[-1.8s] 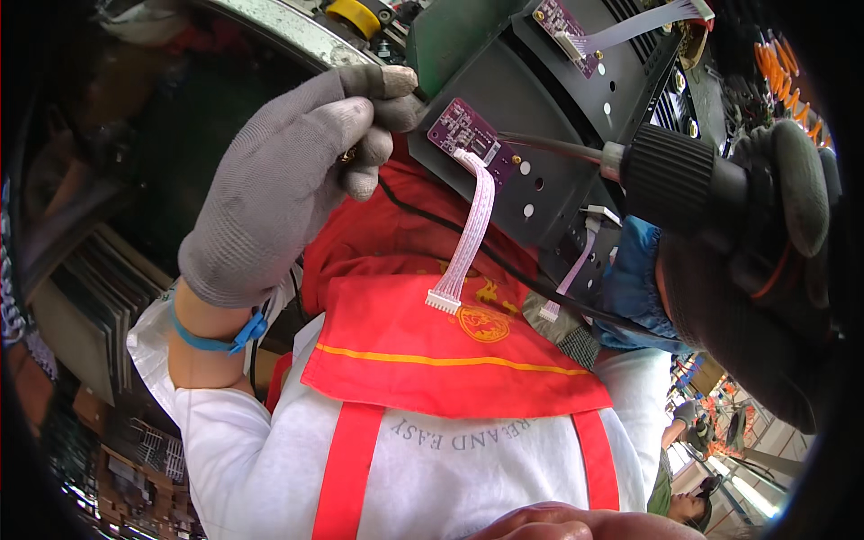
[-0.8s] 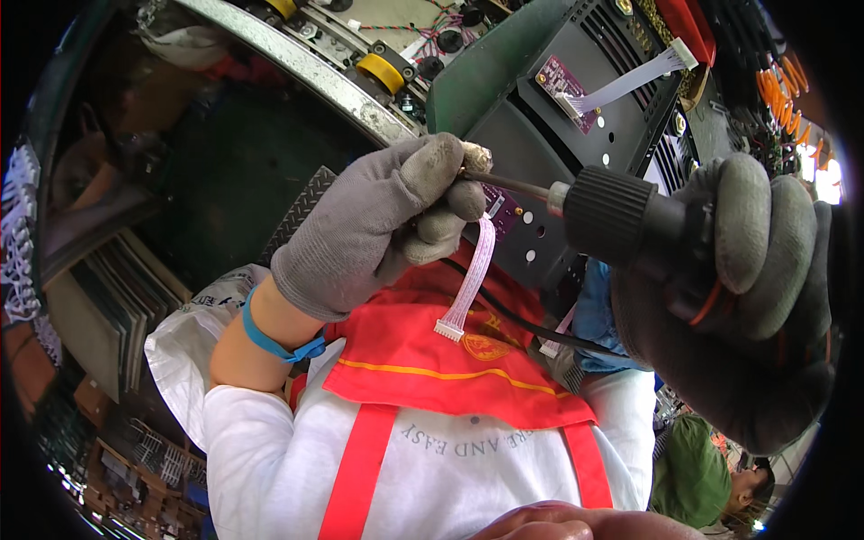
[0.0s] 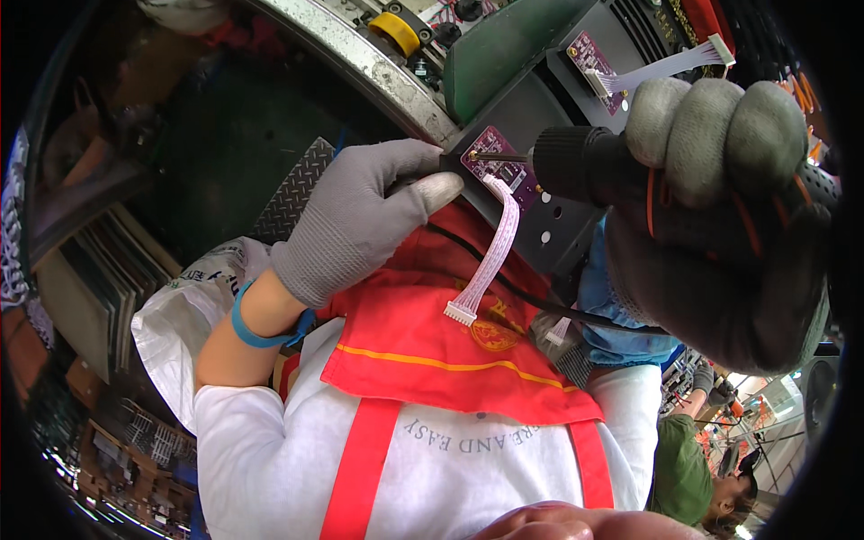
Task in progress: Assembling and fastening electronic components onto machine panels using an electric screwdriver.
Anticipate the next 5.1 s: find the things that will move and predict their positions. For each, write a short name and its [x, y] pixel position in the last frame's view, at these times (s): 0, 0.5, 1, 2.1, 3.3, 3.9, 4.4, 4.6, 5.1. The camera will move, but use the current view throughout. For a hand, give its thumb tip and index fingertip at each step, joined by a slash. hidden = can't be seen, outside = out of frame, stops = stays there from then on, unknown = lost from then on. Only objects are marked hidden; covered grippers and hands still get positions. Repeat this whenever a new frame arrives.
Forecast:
black electric screwdriver: [607, 169] [564, 171] [699, 344] [667, 358] [676, 370] [664, 343] [659, 337] [651, 335] [651, 340]
purple circuit board with ribbon cable: [611, 246] [611, 246] [611, 246] [611, 246] [606, 212] [564, 272] [564, 270] stops
small brass screw: [474, 155] [466, 158] [442, 145] stops
small brass screw: hidden hidden hidden hidden [626, 316] [617, 303] [609, 291] [600, 285] [597, 284]
left hand: [450, 185]/[449, 174] [448, 182]/[449, 176] [536, 283]/[543, 281] [597, 256]/[596, 293] [583, 248]/[601, 233] [539, 297]/[578, 291] [536, 293]/[578, 288] [530, 289]/[569, 284] [537, 289]/[563, 278]
right hand: [813, 294]/[749, 171] [791, 307]/[714, 194] [756, 436]/[757, 399] [706, 444]/[702, 412] [718, 436]/[711, 409] [713, 428]/[707, 392] [703, 427]/[698, 387] [681, 420]/[680, 378] [701, 426]/[689, 389]

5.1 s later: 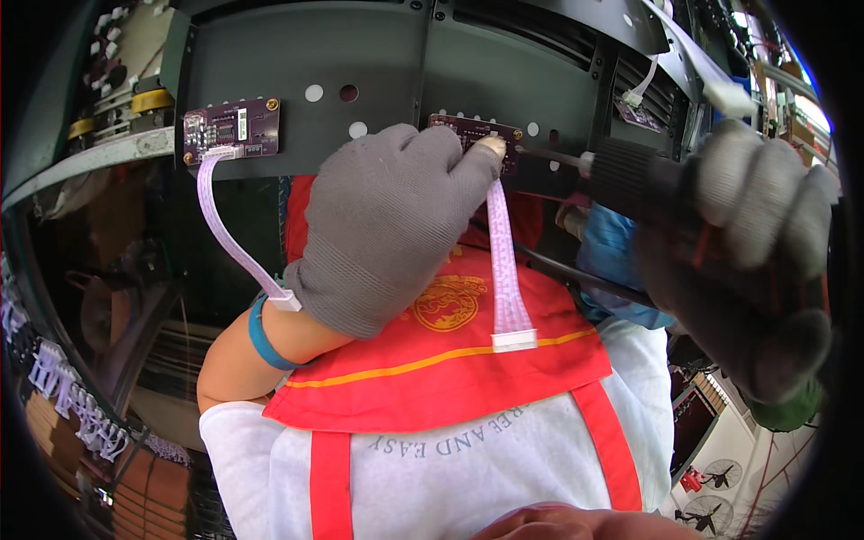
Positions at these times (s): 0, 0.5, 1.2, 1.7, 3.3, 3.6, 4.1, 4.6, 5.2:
black electric screwdriver: [651, 186] [674, 196] [663, 225] [588, 188] [757, 200] [762, 188] [751, 184] [759, 196] [750, 208]
purple circuit board with ribbon cable: [637, 115] [637, 115] [637, 115] [637, 115] [637, 115] [637, 115] [637, 115] [632, 118] [623, 145]
small brass screw: hidden hidden hidden [455, 163] hidden hidden hidden [414, 157] [414, 157]
small brass screw: hidden hidden hidden hidden hidden hidden hidden [699, 152] [698, 169]
left hand: [460, 189]/[483, 154] [366, 170]/[398, 119] [390, 115]/[454, 186] [449, 192]/[454, 204] [633, 102]/[619, 130] [645, 92]/[630, 129] [652, 88]/[639, 140] [620, 116]/[607, 76] [633, 113]/[620, 91]

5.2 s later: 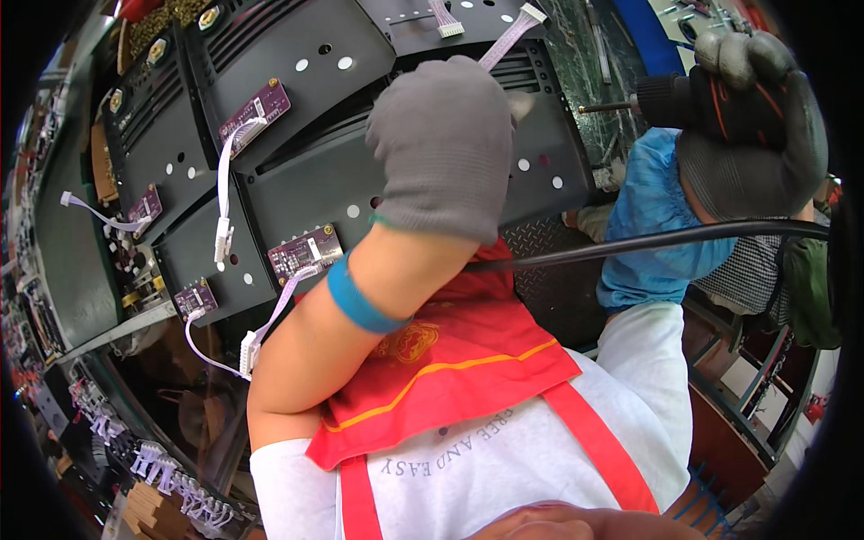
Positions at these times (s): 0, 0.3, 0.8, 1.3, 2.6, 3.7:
black electric screwdriver: [682, 103] [690, 117] [622, 175] [603, 177] [587, 190] [596, 204]
purple circuit board with ribbon cable: [482, 147] [482, 166] [482, 200] [487, 197] [470, 201] [470, 201]
small brass screw: [581, 109] [590, 121] [519, 175] [504, 177] [496, 181] [496, 181]
left hand: [484, 102]/[449, 96] [455, 128]/[442, 113] [477, 240]/[486, 212] [478, 241]/[494, 206] [398, 197]/[432, 180] [411, 245]/[419, 198]

